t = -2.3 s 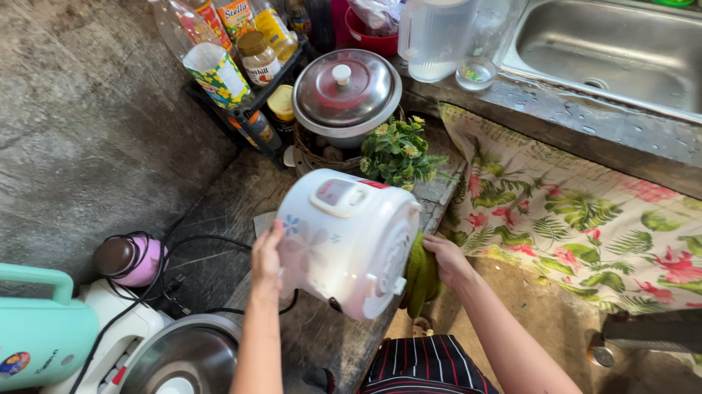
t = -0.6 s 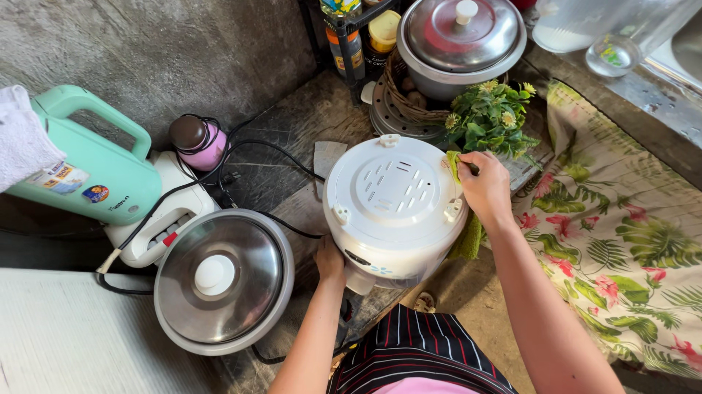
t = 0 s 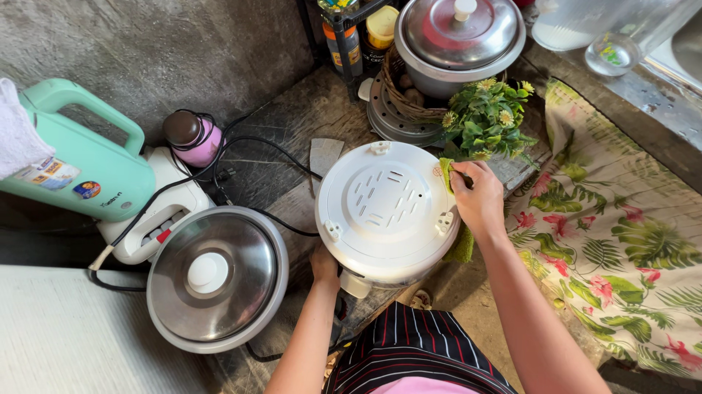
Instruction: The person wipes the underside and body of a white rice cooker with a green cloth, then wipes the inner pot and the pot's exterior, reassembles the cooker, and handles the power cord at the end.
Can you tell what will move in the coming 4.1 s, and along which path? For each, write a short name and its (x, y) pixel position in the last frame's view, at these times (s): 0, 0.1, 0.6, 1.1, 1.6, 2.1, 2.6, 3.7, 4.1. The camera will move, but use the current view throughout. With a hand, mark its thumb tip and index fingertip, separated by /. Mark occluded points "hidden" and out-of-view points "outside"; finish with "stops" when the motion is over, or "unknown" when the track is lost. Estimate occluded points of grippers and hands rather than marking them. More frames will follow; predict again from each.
white rice cooker: (387, 213) (387, 214) (377, 210) (371, 204) (366, 203) (370, 201) stops
green cloth: (460, 230) (459, 231) (453, 263) (395, 265) (382, 260) (361, 273) (340, 274) (341, 277) (344, 279)
left hand: (326, 237)/(326, 234) (329, 237)/(332, 232) (319, 240)/(308, 220) (327, 238)/(312, 218) (324, 236)/(308, 215) (323, 234)/(312, 216) (324, 236)/(306, 220) (321, 234)/(311, 222) (324, 235)/(313, 213)
right hand: (455, 175)/(456, 166) (455, 175)/(457, 166) (440, 230)/(441, 216) (340, 244)/(330, 212) (342, 250)/(331, 215) (358, 254)/(333, 233) (341, 251)/(315, 222) (355, 257)/(334, 235) (360, 263)/(337, 244)

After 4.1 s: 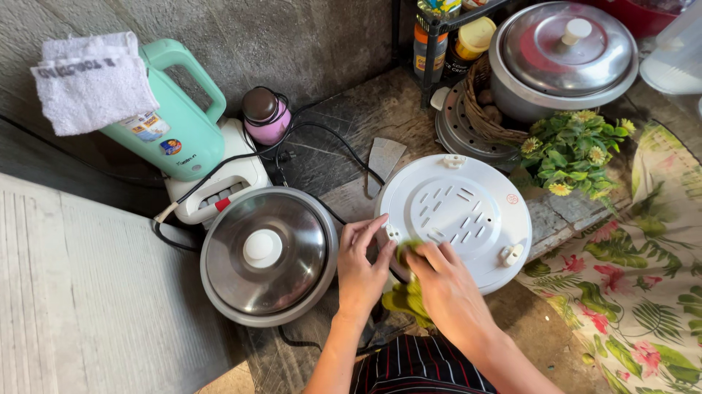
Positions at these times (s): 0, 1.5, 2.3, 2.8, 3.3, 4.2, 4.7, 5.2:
green cloth: (407, 293) (419, 289) (428, 303) (454, 318) (428, 314) (474, 310) (481, 314) (493, 313)
left hand: (394, 242)/(387, 219) (393, 241)/(387, 223) (400, 246)/(385, 222) (400, 250)/(386, 226) (399, 252)/(385, 226) (456, 291)/(455, 282) (455, 291)/(453, 285) (490, 294)/(492, 288)
right hand: (426, 281)/(407, 256) (401, 216)/(402, 201) (445, 291)/(437, 269) (482, 300)/(481, 285) (451, 299)/(444, 282) (500, 293)/(506, 280) (499, 294)/(499, 282) (508, 290)/(514, 282)

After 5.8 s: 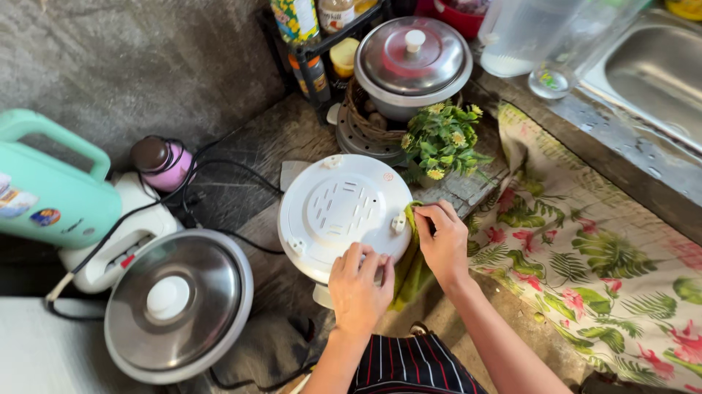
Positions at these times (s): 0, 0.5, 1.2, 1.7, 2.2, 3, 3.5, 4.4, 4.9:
white rice cooker: (346, 222) (346, 221) (347, 225) (346, 228) (343, 230) (343, 232) stops
green cloth: (410, 265) (413, 262) (410, 262) (423, 247) (416, 259) (420, 261) (422, 254) (406, 279) (406, 281)
left hand: (389, 260)/(380, 264) (406, 226)/(400, 222) (400, 235)/(398, 233) (394, 263)/(387, 248) (385, 271)/(376, 271) (383, 271)/(376, 271) (387, 273)/(377, 273) (383, 273)/(375, 271) (381, 273)/(374, 273)
right hand: (415, 224)/(418, 222) (420, 229)/(421, 223) (418, 230)/(418, 227) (413, 204)/(408, 197) (393, 231)/(388, 228) (379, 238)/(383, 234) (394, 230)/(389, 228) (407, 244)/(412, 237) (394, 248)/(399, 239)

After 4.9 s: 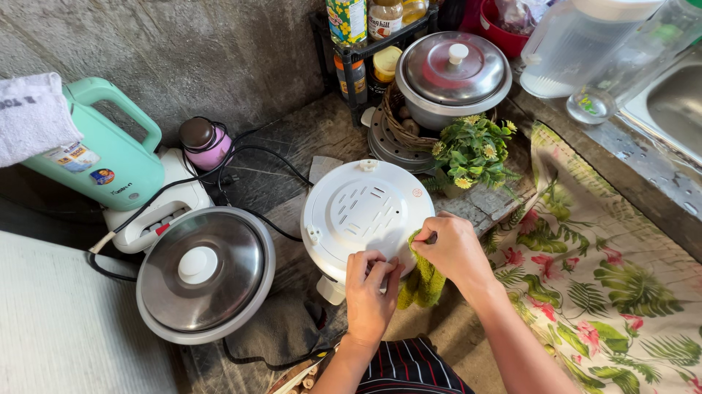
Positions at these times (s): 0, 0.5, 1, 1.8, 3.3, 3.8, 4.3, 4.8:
green cloth: (422, 279) (422, 283) (424, 288) (418, 289) (433, 267) (441, 216) (440, 209) (434, 203)
left hand: (399, 268)/(393, 266) (397, 270)/(391, 270) (400, 272)/(393, 272) (412, 251)/(406, 251) (419, 251)/(413, 248) (442, 227)/(432, 211) (441, 222)/(429, 199) (437, 218)/(424, 196)
right hand: (414, 246)/(420, 238) (415, 246)/(422, 240) (422, 240)/(425, 236) (426, 260)/(426, 250) (427, 227)/(424, 223) (433, 189)/(427, 185) (417, 182)/(418, 178) (404, 171)/(407, 168)

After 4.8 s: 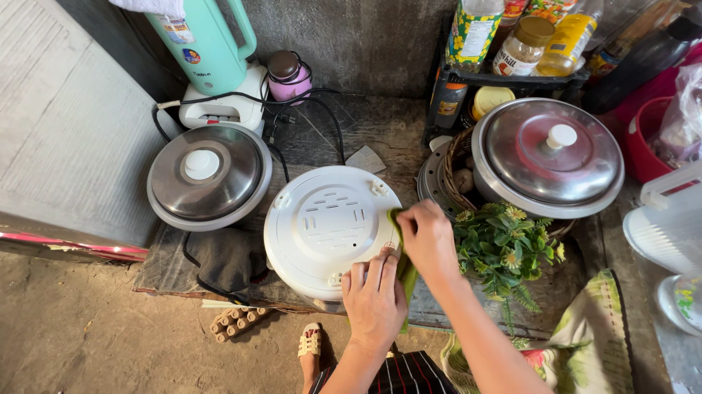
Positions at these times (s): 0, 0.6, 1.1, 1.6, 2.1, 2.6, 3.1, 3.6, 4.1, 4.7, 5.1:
white rice cooker: (335, 238) (334, 235) (333, 236) (330, 237) (330, 242) (331, 242) (328, 242) (326, 230) (326, 221) (331, 221) (339, 219)
green cloth: (405, 266) (405, 266) (407, 266) (409, 272) (407, 274) (405, 286) (397, 296) (374, 303) (389, 262) (407, 245) (412, 244)
left hand: (391, 281)/(392, 252) (394, 281)/(393, 251) (392, 282)/(392, 250) (388, 284)/(390, 250) (385, 289)/(390, 254) (384, 281)/(387, 255) (383, 283)/(380, 267) (367, 272)/(359, 265) (346, 219)/(340, 197) (332, 198)/(325, 178) (320, 189)/(320, 178)
right hand: (403, 217)/(408, 217) (399, 214)/(400, 213) (398, 207)/(398, 206) (395, 202)/(395, 201) (396, 203)/(397, 199) (394, 205)/(395, 202) (384, 209)/(385, 209) (382, 205)/(383, 203) (400, 189)/(406, 185) (393, 191)/(398, 185) (398, 187)/(401, 185)

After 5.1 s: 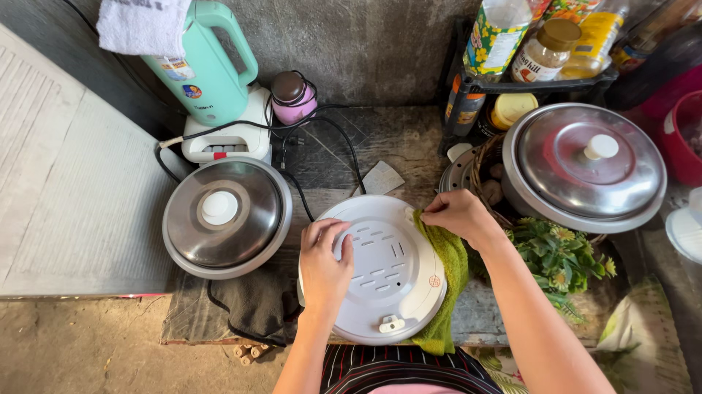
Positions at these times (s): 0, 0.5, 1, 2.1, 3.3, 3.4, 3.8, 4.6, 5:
green cloth: (448, 279) (445, 277) (443, 281) (440, 310) (447, 280) (449, 281) (437, 318) (455, 285) (457, 270)
left hand: (349, 239)/(347, 228) (397, 224)/(391, 203) (400, 221)/(398, 212) (407, 242)/(400, 224) (410, 228)/(403, 211) (410, 228)/(403, 211) (405, 230)/(403, 211) (443, 248)/(443, 243) (399, 234)/(400, 227)
right hand: (424, 220)/(426, 216) (421, 216)/(423, 211) (417, 217)/(421, 211) (431, 229)/(441, 219) (445, 225)/(438, 219) (444, 226)/(437, 219) (422, 235)/(425, 218) (479, 234)/(465, 224) (476, 216)/(461, 204)

